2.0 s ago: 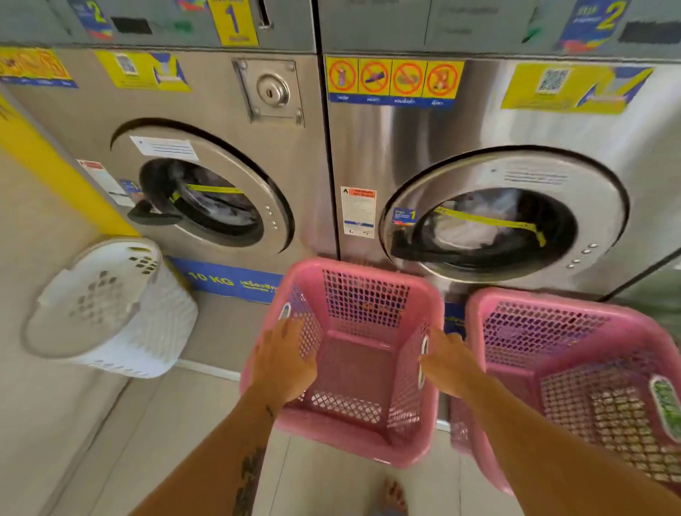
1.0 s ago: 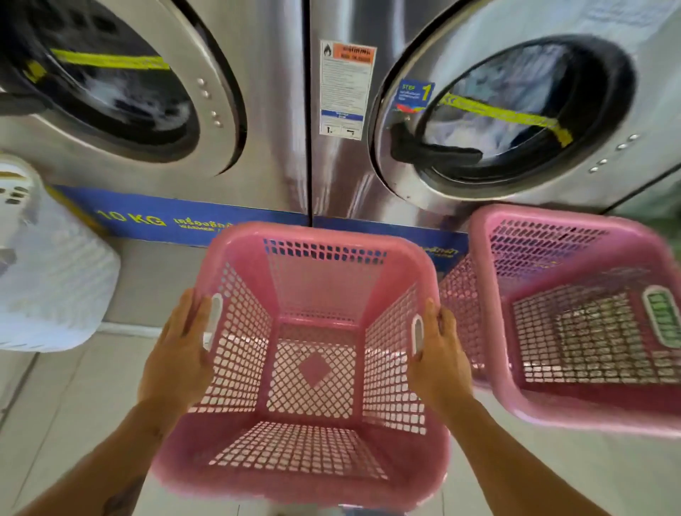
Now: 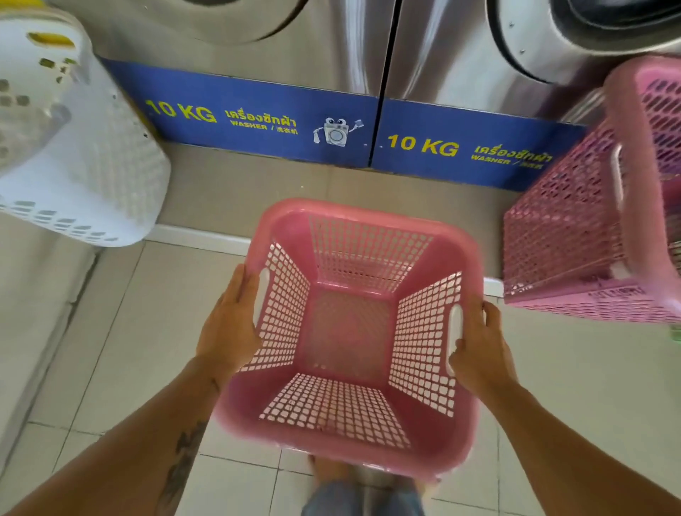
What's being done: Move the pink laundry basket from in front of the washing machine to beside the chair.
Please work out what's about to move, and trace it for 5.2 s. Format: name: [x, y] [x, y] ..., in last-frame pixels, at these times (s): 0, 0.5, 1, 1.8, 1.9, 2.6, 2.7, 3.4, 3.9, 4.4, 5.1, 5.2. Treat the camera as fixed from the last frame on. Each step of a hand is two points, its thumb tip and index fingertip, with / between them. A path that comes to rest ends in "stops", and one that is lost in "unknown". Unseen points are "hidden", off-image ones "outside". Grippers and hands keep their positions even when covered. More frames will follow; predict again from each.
pink laundry basket: [349, 335] [339, 312] stops
pink laundry basket: [606, 202] [606, 202] [606, 202] [679, 228] [676, 230] [667, 356] [654, 382] [602, 376] [607, 366] stops
left hand: [261, 325]/[257, 268] [334, 256]/[357, 229] outside [623, 206]/[644, 146] [618, 210]/[640, 148] [602, 334]/[624, 274] [588, 353]/[606, 295] [530, 383]/[564, 315] outside outside outside outside
right hand: [463, 348]/[464, 297] [554, 295]/[565, 249] outside outside outside outside outside outside outside outside outside outside

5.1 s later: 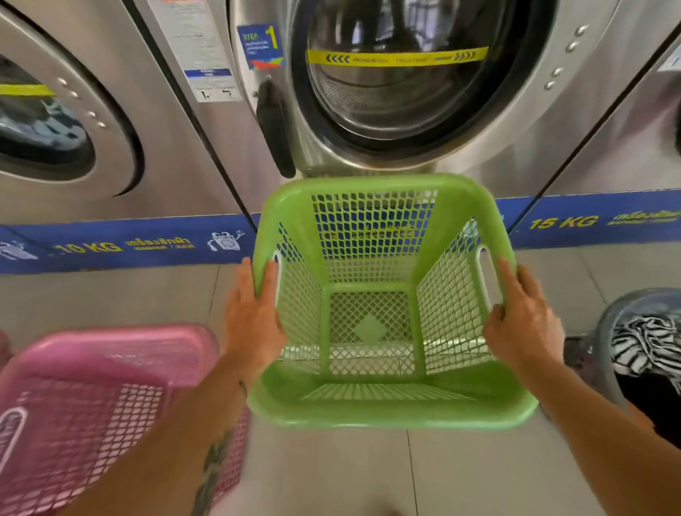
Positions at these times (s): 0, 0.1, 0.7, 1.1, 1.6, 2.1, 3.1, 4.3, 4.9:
green laundry basket: [378, 303] [377, 310] [358, 446] [372, 443] [366, 420] stops
left hand: [270, 317]/[269, 257] [265, 326]/[269, 266] [223, 446]/[231, 391] [261, 467]/[261, 413] outside/[261, 462] outside unknown
right hand: [496, 317]/[495, 258] [500, 330]/[497, 270] [500, 478]/[489, 401] [485, 490]/[476, 414] outside/[473, 454] outside outside outside outside

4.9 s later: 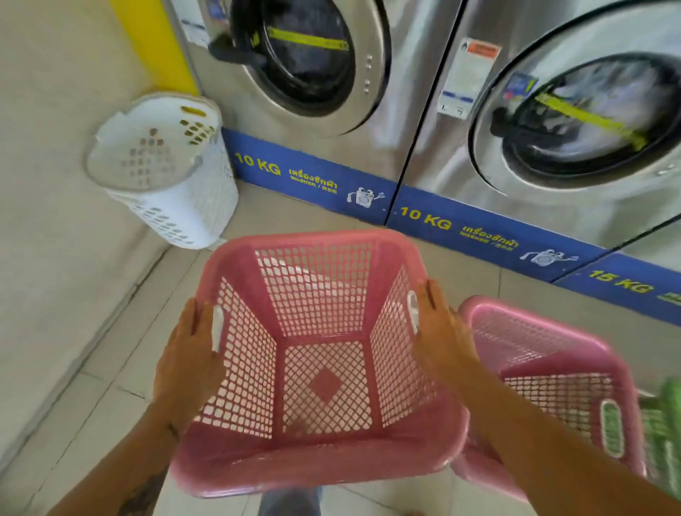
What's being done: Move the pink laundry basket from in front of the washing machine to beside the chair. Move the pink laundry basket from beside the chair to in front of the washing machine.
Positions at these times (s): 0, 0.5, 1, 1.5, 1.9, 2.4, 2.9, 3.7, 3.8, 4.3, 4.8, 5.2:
pink laundry basket: [321, 367] outside hidden hidden hidden hidden hidden hidden hidden hidden hidden hidden
left hand: [224, 357]/[206, 305] outside unknown
right hand: [426, 339]/[422, 283] [441, 512]/[398, 433] unknown

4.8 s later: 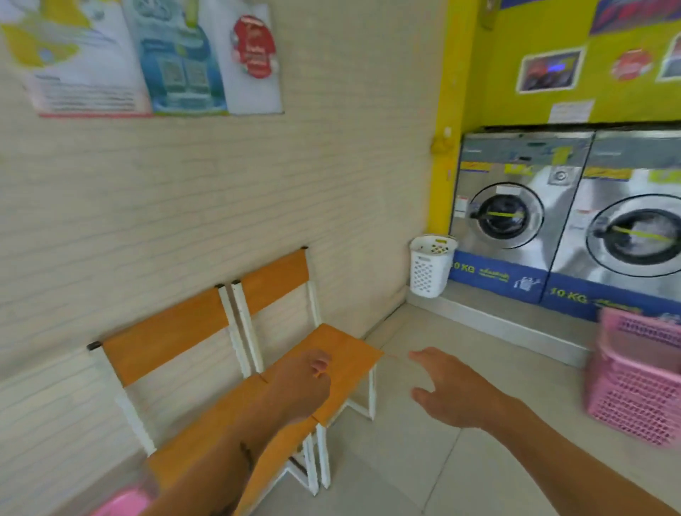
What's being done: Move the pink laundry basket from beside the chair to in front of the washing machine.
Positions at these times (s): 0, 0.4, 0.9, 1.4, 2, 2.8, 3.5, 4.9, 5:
pink laundry basket: [636, 375] [636, 375] [636, 375] [636, 375] [636, 375] [651, 380] [644, 325] [413, 424] [390, 441]
left hand: [336, 368]/[348, 355] [521, 298]/[534, 294] [623, 265]/[634, 266] outside outside/[670, 279] [617, 340]/[615, 317] [621, 279]/[611, 264] [462, 455]/[419, 426] [430, 492]/[385, 466]
right hand: [419, 382]/[416, 344] [607, 324]/[603, 294] outside outside outside outside outside [439, 313]/[423, 301] [413, 324]/[395, 310]

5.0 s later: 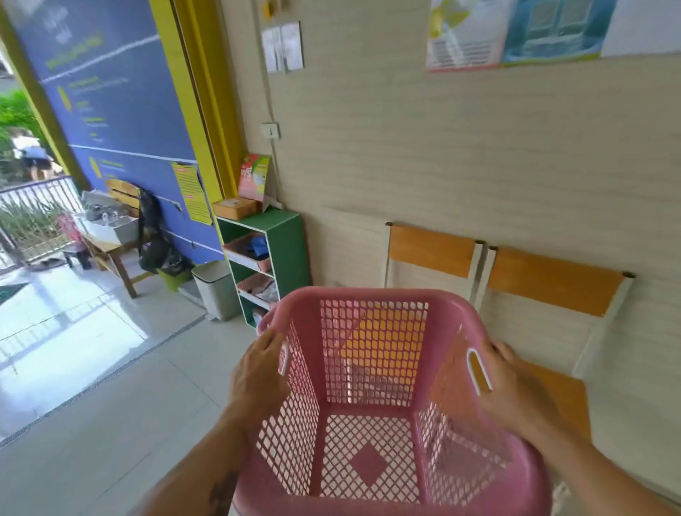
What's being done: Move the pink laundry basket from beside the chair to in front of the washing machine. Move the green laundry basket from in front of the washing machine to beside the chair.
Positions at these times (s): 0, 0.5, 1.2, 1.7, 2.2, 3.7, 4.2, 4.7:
pink laundry basket: [378, 415] [302, 304] [309, 276] [312, 327] [312, 334] hidden hidden hidden
left hand: [281, 371]/[286, 331] [234, 260]/[236, 245] [265, 234]/[273, 221] [273, 289]/[287, 277] [280, 292]/[289, 293] outside unknown
right hand: [468, 374]/[469, 344] [353, 278]/[357, 255] [341, 258]/[349, 241] [336, 308]/[349, 294] [333, 312]/[348, 307] outside unknown

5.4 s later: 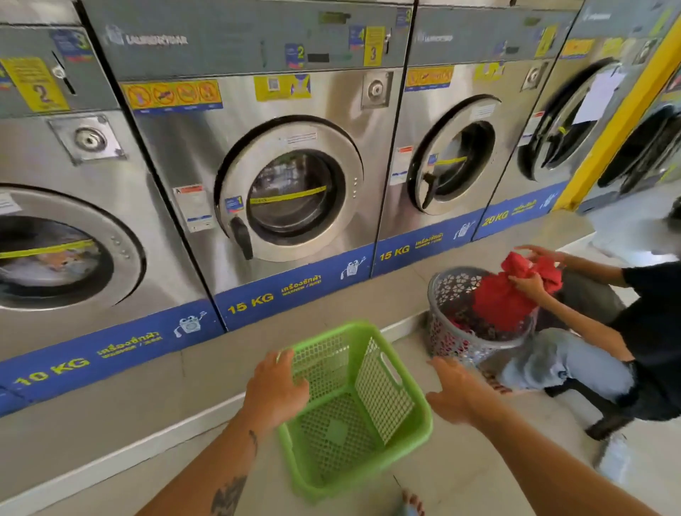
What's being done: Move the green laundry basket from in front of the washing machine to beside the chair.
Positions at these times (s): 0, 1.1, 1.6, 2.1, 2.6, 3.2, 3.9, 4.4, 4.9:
green laundry basket: [349, 410] [343, 408] [334, 397] [297, 501] outside hidden hidden hidden hidden
left hand: [303, 381]/[290, 351] [282, 427]/[266, 388] [251, 425]/[230, 377] outside unknown
right hand: [427, 393]/[427, 355] [390, 365]/[376, 337] [395, 328]/[375, 294] [347, 359]/[308, 323] outside unknown

